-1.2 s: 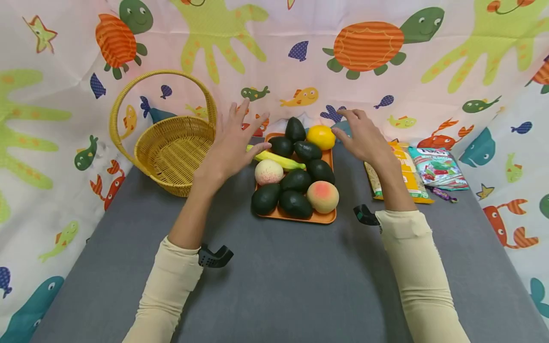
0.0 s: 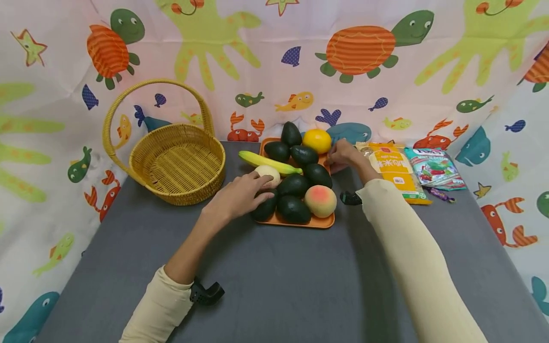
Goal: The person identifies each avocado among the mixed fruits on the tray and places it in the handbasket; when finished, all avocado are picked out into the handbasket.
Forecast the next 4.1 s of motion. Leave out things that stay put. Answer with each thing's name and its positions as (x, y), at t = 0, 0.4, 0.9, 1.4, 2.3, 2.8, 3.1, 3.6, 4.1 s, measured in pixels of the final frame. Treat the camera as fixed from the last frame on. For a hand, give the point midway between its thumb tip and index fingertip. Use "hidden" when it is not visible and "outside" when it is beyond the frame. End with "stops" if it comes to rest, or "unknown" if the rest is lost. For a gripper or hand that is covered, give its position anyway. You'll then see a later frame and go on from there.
dark green avocado: (263, 208) (265, 207) (266, 203) (267, 203) (244, 172) (205, 153) (184, 147) (164, 149) (161, 152)
left hand: (276, 187) (278, 192) (279, 199) (278, 201) (255, 167) (213, 146) (191, 138) (167, 142) (165, 151)

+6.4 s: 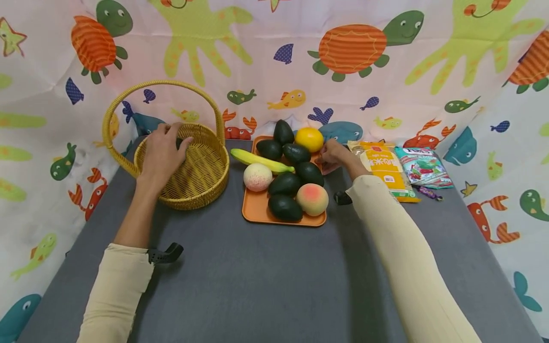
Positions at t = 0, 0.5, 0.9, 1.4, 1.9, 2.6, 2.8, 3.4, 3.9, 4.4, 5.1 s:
dark green avocado: (286, 208) (286, 208) (286, 208) (286, 207) (287, 210) (287, 210) (287, 211) (287, 205) (279, 196) (250, 165) (201, 129)
left hand: (192, 132) (232, 144) (278, 176) (295, 206) (295, 214) (293, 214) (293, 214) (297, 207) (290, 195) (259, 163) (206, 123)

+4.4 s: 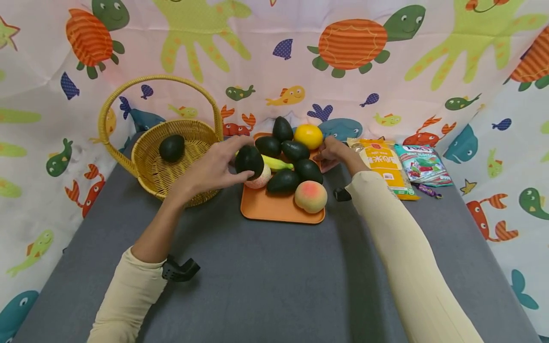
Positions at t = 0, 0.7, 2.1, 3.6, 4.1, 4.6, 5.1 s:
dark green avocado: (249, 162) (199, 126) (188, 141) (182, 140) stops
left hand: (257, 160) (203, 120) (191, 137) (270, 152) (294, 177) (294, 184) (295, 186)

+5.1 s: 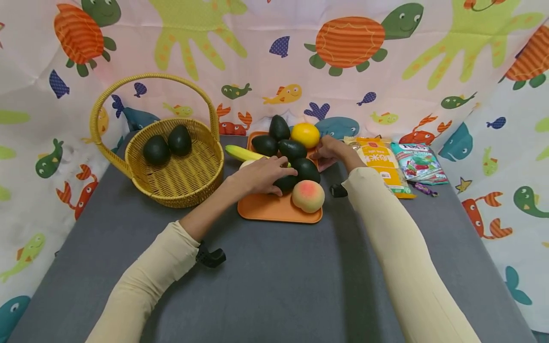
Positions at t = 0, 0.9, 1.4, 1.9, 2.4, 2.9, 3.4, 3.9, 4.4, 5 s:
dark green avocado: (285, 182) (285, 179) (273, 162) (232, 137) (200, 132) (197, 131) (197, 142) stops
left hand: (292, 185) (292, 180) (282, 162) (238, 137) (208, 130) (204, 125) (203, 142) (202, 141) (202, 140) (259, 151)

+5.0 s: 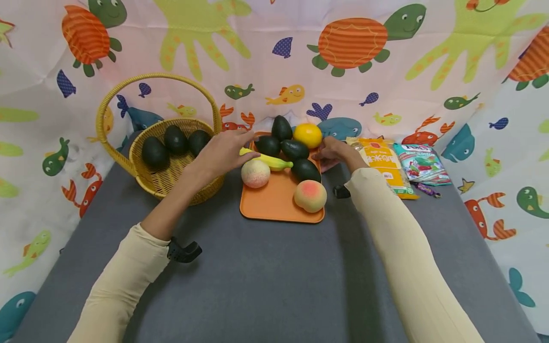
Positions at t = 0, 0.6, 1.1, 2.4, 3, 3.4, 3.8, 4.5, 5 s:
dark green avocado: (306, 171) (306, 171) (309, 173) (299, 153) (280, 149) (249, 143) (203, 146) (178, 163) (180, 163)
left hand: (262, 151) (309, 168) (315, 177) (310, 153) (294, 145) (264, 138) (218, 139) (191, 159) (193, 156)

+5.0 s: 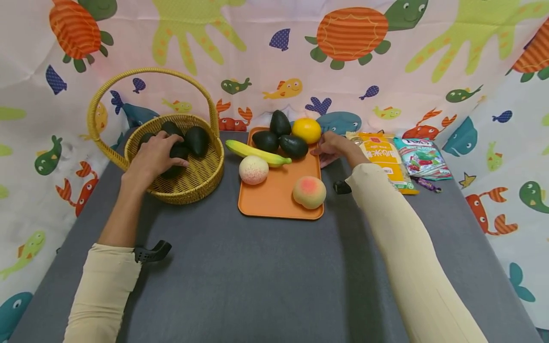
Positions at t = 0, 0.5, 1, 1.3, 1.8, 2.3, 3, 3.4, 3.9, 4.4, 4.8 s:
dark green avocado: (176, 160) (170, 166) (167, 169) (170, 169) (170, 171) (170, 171) (167, 171) stops
left hand: (190, 153) (181, 161) (176, 164) (180, 164) (178, 169) (179, 164) (225, 149) (266, 142) (297, 142) (304, 149) (302, 150)

